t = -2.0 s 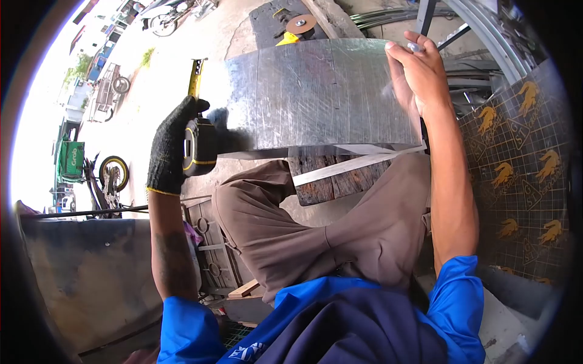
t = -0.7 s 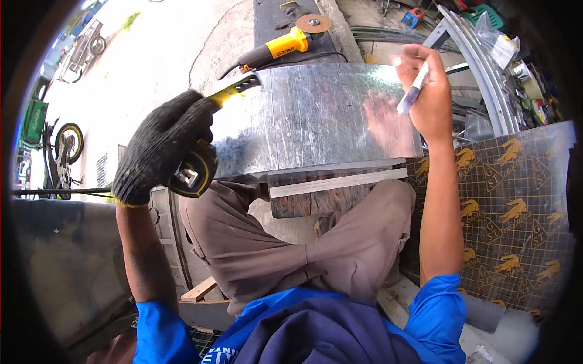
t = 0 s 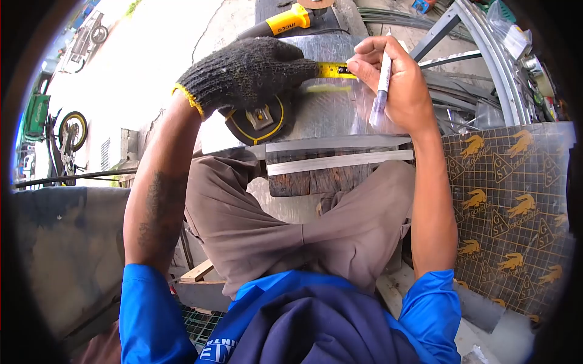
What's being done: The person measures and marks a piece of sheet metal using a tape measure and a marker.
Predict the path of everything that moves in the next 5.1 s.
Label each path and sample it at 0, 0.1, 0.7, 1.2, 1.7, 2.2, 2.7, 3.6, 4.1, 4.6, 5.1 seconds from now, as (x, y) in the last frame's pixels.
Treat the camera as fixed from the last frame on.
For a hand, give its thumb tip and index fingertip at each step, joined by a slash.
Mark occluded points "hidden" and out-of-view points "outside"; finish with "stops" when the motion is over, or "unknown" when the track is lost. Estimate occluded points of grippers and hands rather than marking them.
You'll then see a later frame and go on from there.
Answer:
black and yellow tape measure: (258, 118) (261, 117) (243, 128) (245, 127) (234, 129) (228, 126) (230, 124) (233, 122) stops
white marker pen: (383, 84) (381, 84) (418, 95) (395, 100) (382, 94) (381, 96) (382, 93) (380, 95) (384, 91) (403, 92) (388, 86)
right hand: (351, 65)/(356, 52) (354, 64)/(359, 52) (417, 80)/(421, 65) (384, 78)/(383, 66) (371, 76)/(371, 64) (369, 78)/(375, 64) (367, 78)/(374, 62) (367, 80)/(372, 62) (367, 79)/(374, 61) (382, 66)/(394, 55) (370, 71)/(380, 58)

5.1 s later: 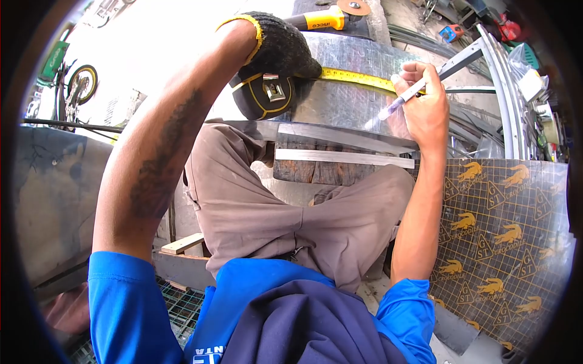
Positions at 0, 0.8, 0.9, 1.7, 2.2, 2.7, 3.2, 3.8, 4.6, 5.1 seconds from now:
black and yellow tape measure: (266, 94) (266, 94) (267, 94) (268, 94) (268, 94) (269, 95) (269, 96) (266, 96) (262, 104) (254, 137)
white marker pen: (407, 95) (429, 98) (434, 99) (433, 96) (433, 97) (449, 100) (393, 41) (387, 39) (400, 45) (389, 43)
left hand: (287, 98)/(294, 93) (281, 110)/(287, 104) (284, 110)/(290, 104) (284, 109)/(290, 104) (279, 107)/(285, 103) unknown
right hand: (395, 78)/(405, 69) (419, 70)/(422, 67) (424, 70)/(426, 67) (424, 71)/(424, 67) (424, 71)/(423, 67) (427, 48)/(406, 41) (336, 32)/(352, 51) (341, 38)/(357, 57) (338, 19)/(345, 39) (338, 43)/(354, 62)

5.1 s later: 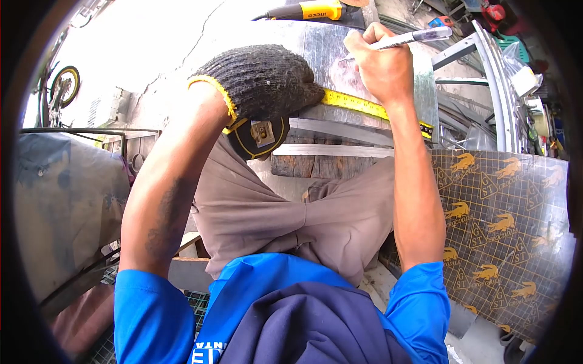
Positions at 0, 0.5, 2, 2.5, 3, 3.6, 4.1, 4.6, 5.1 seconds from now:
bent galvanized sheet metal: (323, 71) (323, 71) (323, 71) (323, 71) (323, 71) (335, 76) (320, 75) (316, 72) (331, 68)
black and yellow tape measure: (258, 134) (258, 134) hidden hidden hidden (330, 153) stops
white marker pen: (401, 40) (400, 40) (430, 236) (421, 234) (422, 205) (454, 145) (452, 93) (423, 35) (401, 9)
left hand: (317, 85)/(303, 89) (306, 92)/(289, 94) (344, 177)/(344, 161) (344, 180)/(352, 170) (322, 186)/(340, 168) (250, 36)/(256, 35) (241, 69)/(245, 64) (264, 109)/(258, 94) (294, 143)/(292, 126)
right hand: (347, 35)/(363, 56) (345, 35)/(361, 57) (442, 212)/(417, 197) (427, 201)/(405, 194) (420, 172)/(423, 162) (442, 115)/(444, 109) (429, 70)/(432, 62) (401, 23)/(400, 17) (376, 1)/outside

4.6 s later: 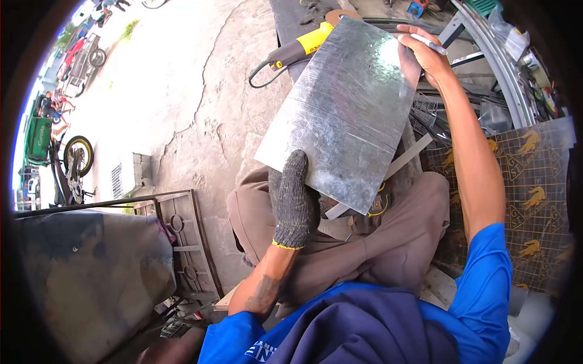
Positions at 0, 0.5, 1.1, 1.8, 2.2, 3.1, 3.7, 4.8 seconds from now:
bent galvanized sheet metal: (342, 114) (356, 107) (353, 109) stops
black and yellow tape measure: (378, 202) (378, 202) (378, 202) (398, 223) (406, 227) (413, 331) (408, 293) (446, 304)
white marker pen: (424, 42) (397, 21) (418, 30) (416, 201) (399, 214) (441, 288) (418, 293) (440, 242)
left hand: (306, 166)/(295, 151) (344, 193)/(336, 176) (345, 209)/(349, 184) (346, 191)/(354, 179) (362, 202)/(371, 201) (398, 268)/(380, 218) (374, 243)/(375, 213) (382, 186)/(373, 175)
right hand: (401, 36)/(397, 29) (372, 20)/(366, 15) outside/(382, 8) (400, 188)/(420, 169) (387, 212)/(410, 189) (399, 300)/(444, 243) (371, 295)/(429, 257) (394, 231)/(443, 194)

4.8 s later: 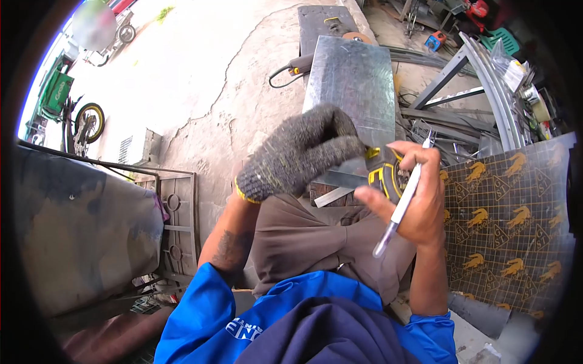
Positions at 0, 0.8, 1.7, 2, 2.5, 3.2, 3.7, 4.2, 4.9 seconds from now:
black and yellow tape measure: (387, 175) (392, 86) (383, 109) (384, 101) (384, 102) (394, 104) (387, 101) (394, 105) (403, 115)
white marker pen: (404, 200) (410, 102) (406, 131) (406, 123) (408, 123) (378, 84) (376, 83) (378, 83) (434, 118)
left hand: (354, 142)/(350, 139) (318, 60)/(313, 61) (313, 87)/(316, 87) (315, 79)/(316, 78) (314, 81)/(317, 79) (313, 81)/(314, 81) (315, 79)/(314, 83) (314, 82)/(317, 79) (314, 82)/(314, 83)
right hand: (365, 187)/(405, 158) (403, 87)/(405, 74) (397, 113)/(400, 97) (395, 107)/(399, 92) (391, 101)/(401, 88) (336, 75)/(348, 87) (336, 75)/(347, 88) (337, 76)/(347, 89) (407, 85)/(410, 85)

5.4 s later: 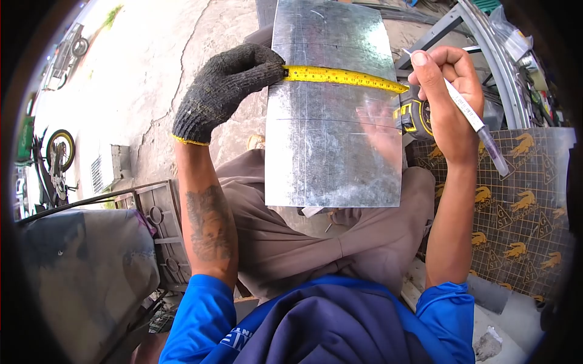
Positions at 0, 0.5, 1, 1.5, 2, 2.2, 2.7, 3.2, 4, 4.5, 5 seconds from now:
black and yellow tape measure: (417, 118) (413, 118) (410, 124) (410, 120) (414, 117) (415, 118) (407, 119) (407, 119) (408, 120) (414, 112) (438, 138)
white marker pen: (470, 116) (454, 99) (432, 101) (442, 99) (460, 93) (458, 90) (442, 94) (439, 91) (441, 90) (443, 110) (465, 135)
left hand: (275, 71)/(277, 70) (276, 71)/(277, 70) (276, 71)/(279, 70) (276, 72)/(276, 71) (273, 72)/(276, 70) (273, 69)/(273, 69) (273, 72)/(277, 69) (273, 72)/(276, 70) (274, 71)/(276, 70) (274, 71)/(276, 70) (259, 42)/(267, 27)
right hand: (416, 59)/(422, 59) (410, 58)/(401, 63) (382, 84)/(387, 83) (392, 70)/(395, 80) (423, 56)/(425, 87) (422, 52)/(424, 82) (396, 67)/(402, 90) (397, 67)/(402, 89) (397, 66)/(401, 87) (406, 88)/(421, 72) (428, 124)/(456, 90)

